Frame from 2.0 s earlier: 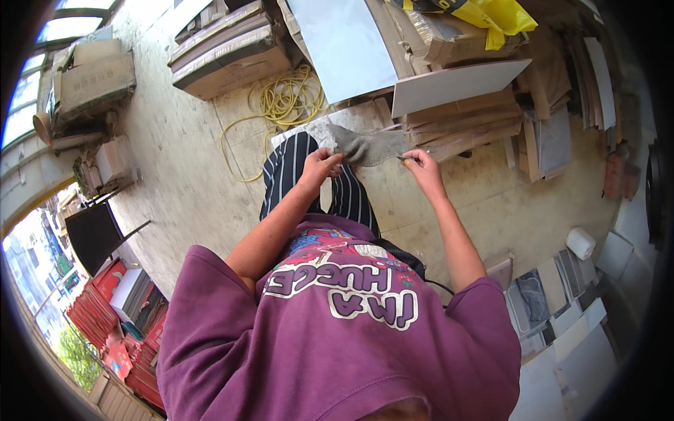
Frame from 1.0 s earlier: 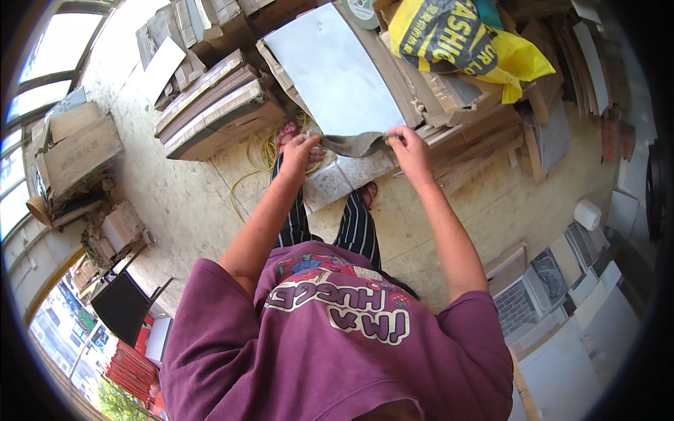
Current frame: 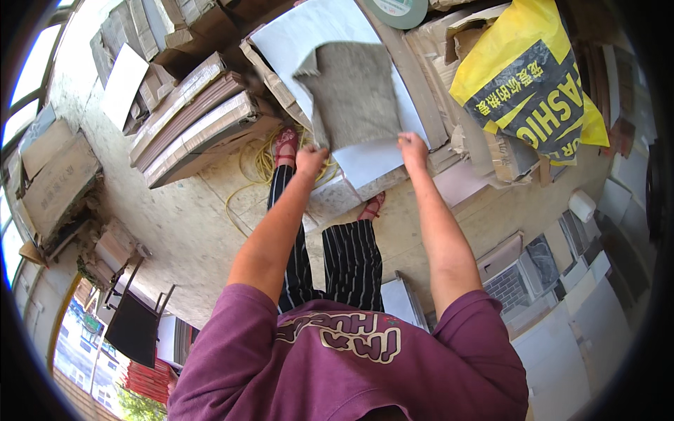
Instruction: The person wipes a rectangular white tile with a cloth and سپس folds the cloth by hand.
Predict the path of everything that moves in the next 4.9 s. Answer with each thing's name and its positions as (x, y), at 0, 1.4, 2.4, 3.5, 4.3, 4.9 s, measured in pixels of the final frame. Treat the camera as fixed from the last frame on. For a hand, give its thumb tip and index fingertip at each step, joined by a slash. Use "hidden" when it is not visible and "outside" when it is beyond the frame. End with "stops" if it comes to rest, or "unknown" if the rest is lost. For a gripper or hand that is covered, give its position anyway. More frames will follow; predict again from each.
grey cloth: (353, 93) (327, 66) (303, 56) (312, 64) (337, 110) (321, 65)
left hand: (325, 150)/(321, 153) (316, 191)/(311, 167) (311, 184)/(301, 155) (323, 152)/(311, 126) (336, 137)/(328, 111) (335, 128)/(318, 110)
right hand: (400, 139)/(400, 136) (374, 111)/(388, 95) (285, 54)/(290, 31) (285, 63)/(273, 57) (356, 134)/(356, 122) (327, 58)/(327, 49)

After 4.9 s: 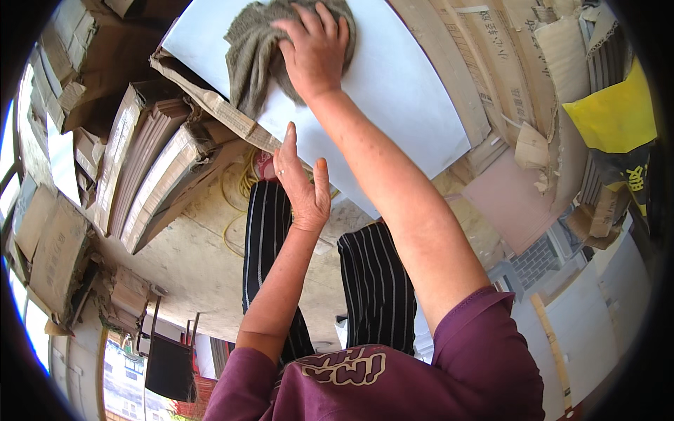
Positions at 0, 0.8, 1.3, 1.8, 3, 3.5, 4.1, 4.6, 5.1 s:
grey cloth: (279, 51) (413, 134) (329, 1) (239, 58) (327, 137) (457, 133) (436, 149) (358, 156) (412, 186)
left hand: (328, 159)/(292, 129) (348, 163)/(316, 133) (329, 159)/(298, 132) (319, 162)/(282, 139) (314, 170)/(272, 146) (331, 175)/(290, 146) (333, 168)/(294, 140) (332, 167)/(294, 141) (355, 216)/(335, 193)
right hand: (287, 37)/(283, 22) (431, 164)/(441, 154) outside (230, 78)/(215, 70) (324, 171)/(313, 161) (443, 153)/(452, 136) (423, 171)/(429, 153) (348, 186)/(340, 178) (406, 207)/(404, 194)

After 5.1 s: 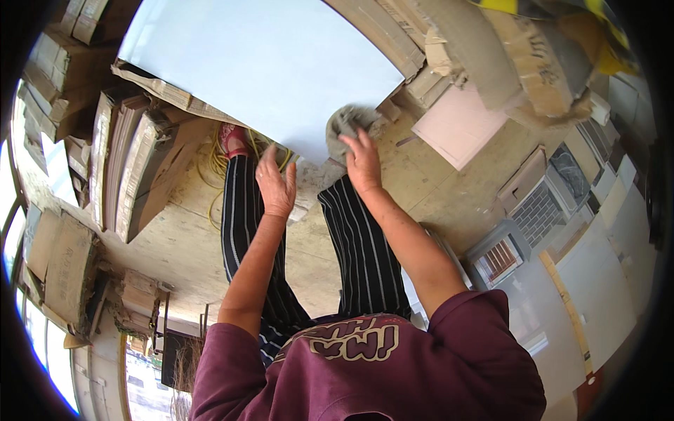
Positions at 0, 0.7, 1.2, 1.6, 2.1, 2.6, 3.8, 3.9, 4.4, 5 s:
grey cloth: (353, 128) (397, 249) (470, 260) (493, 273) (487, 314) (458, 338) (559, 297) (561, 293) (555, 272) (570, 224)
left hand: (294, 163)/(273, 145) (375, 249)/(373, 237) (441, 275)/(436, 268) (456, 289)/(455, 273) (471, 321)/(481, 306) (448, 346)/(443, 346) (540, 317)/(541, 314) (540, 315)/(541, 313) (526, 293)/(528, 292) (551, 252)/(554, 252)
right hand: (350, 151)/(344, 137) (422, 255)/(430, 229) (481, 269)/(486, 254) (507, 290)/(508, 276) (488, 327)/(494, 313) (460, 346)/(462, 326) (568, 289)/(576, 273) (571, 284)/(579, 268) (569, 262)/(575, 254) (579, 214)/(584, 210)

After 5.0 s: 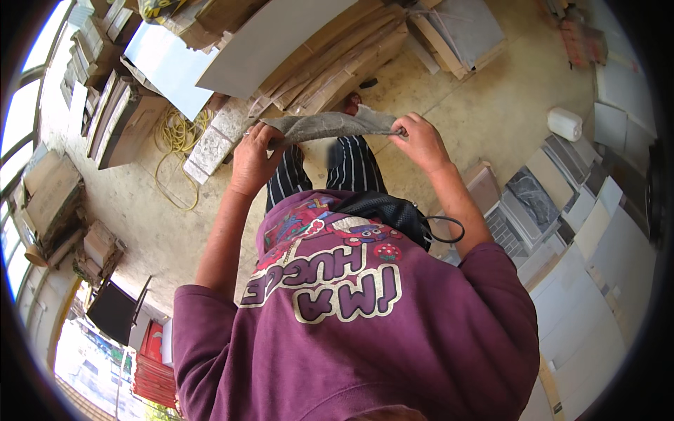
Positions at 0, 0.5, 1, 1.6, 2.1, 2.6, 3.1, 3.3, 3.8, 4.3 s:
grey cloth: (332, 125) (390, 71) (393, 11) (291, 96) (321, 72) (394, 9) (309, 75) (282, 113) (354, 46) (368, 19)
left hand: (283, 145)/(278, 140) (347, 54)/(337, 47) (352, 7)/(349, 4) (245, 106)/(241, 106) (292, 38)/(290, 37) outside (257, 87)/(254, 88) (234, 101)/(232, 103) (324, 11)/(323, 11) (322, 16)/(320, 15)
right hand: (393, 136)/(400, 130) (436, 88)/(443, 87) (425, 50)/(429, 49) (322, 134)/(324, 132) (355, 90)/(358, 90) (420, 47)/(422, 48) (334, 114)/(337, 114) (315, 134)/(317, 132) (388, 65)/(390, 66) (392, 60)/(394, 60)

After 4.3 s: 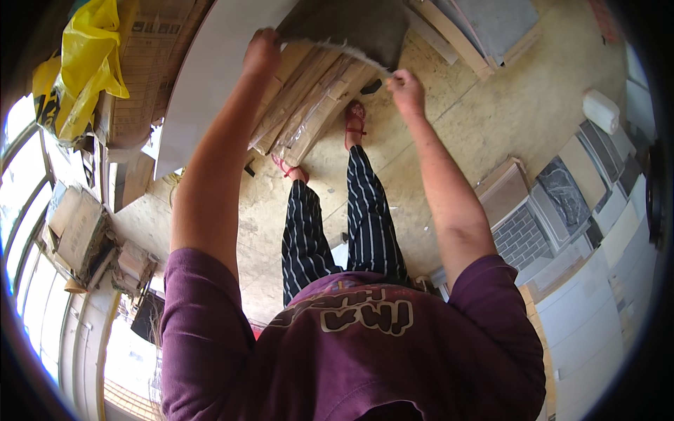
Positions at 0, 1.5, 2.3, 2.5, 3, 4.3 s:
grey cloth: (345, 26) (344, 35) (279, 131) (353, 38) (292, 97) (237, 250)
left hand: (278, 39)/(275, 37) (278, 48)/(275, 47) (236, 86)/(234, 85) (292, 18)/(289, 16) (246, 131)/(243, 130) (223, 282)/(219, 282)
right hand: (388, 80)/(391, 78) (374, 93)/(377, 90) (330, 135)/(334, 128) (402, 69)/(406, 69) (335, 138)/(338, 135) (277, 206)/(277, 202)

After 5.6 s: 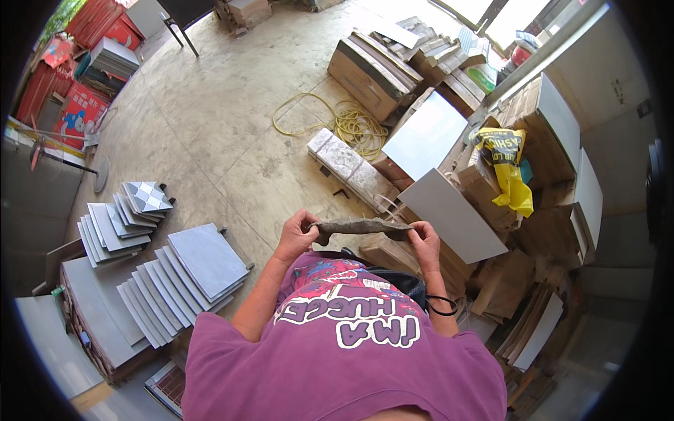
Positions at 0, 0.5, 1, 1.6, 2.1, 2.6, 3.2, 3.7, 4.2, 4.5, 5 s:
grey cloth: (362, 227) (342, 222) (351, 228) (339, 229) (333, 230) (288, 195) (247, 181) (227, 149) (222, 152) (225, 152) (216, 163)
left hand: (315, 228)/(315, 224) (298, 228)/(301, 217) (302, 229)/(303, 223) (296, 246)/(298, 240) (300, 250)/(301, 239) (249, 205)/(249, 202) (221, 195)/(226, 189) (213, 174)/(209, 170) (209, 176)/(206, 171) (216, 178)/(214, 171) (226, 182)/(219, 180)
right hand: (408, 229)/(409, 228) (386, 230)/(388, 228) (396, 230)/(397, 228) (386, 221)/(387, 219) (374, 212)/(374, 210) (328, 190)/(329, 186) (278, 167)/(279, 162) (258, 127)/(257, 124) (242, 122)/(240, 120) (238, 124)/(235, 124) (219, 135)/(216, 136)

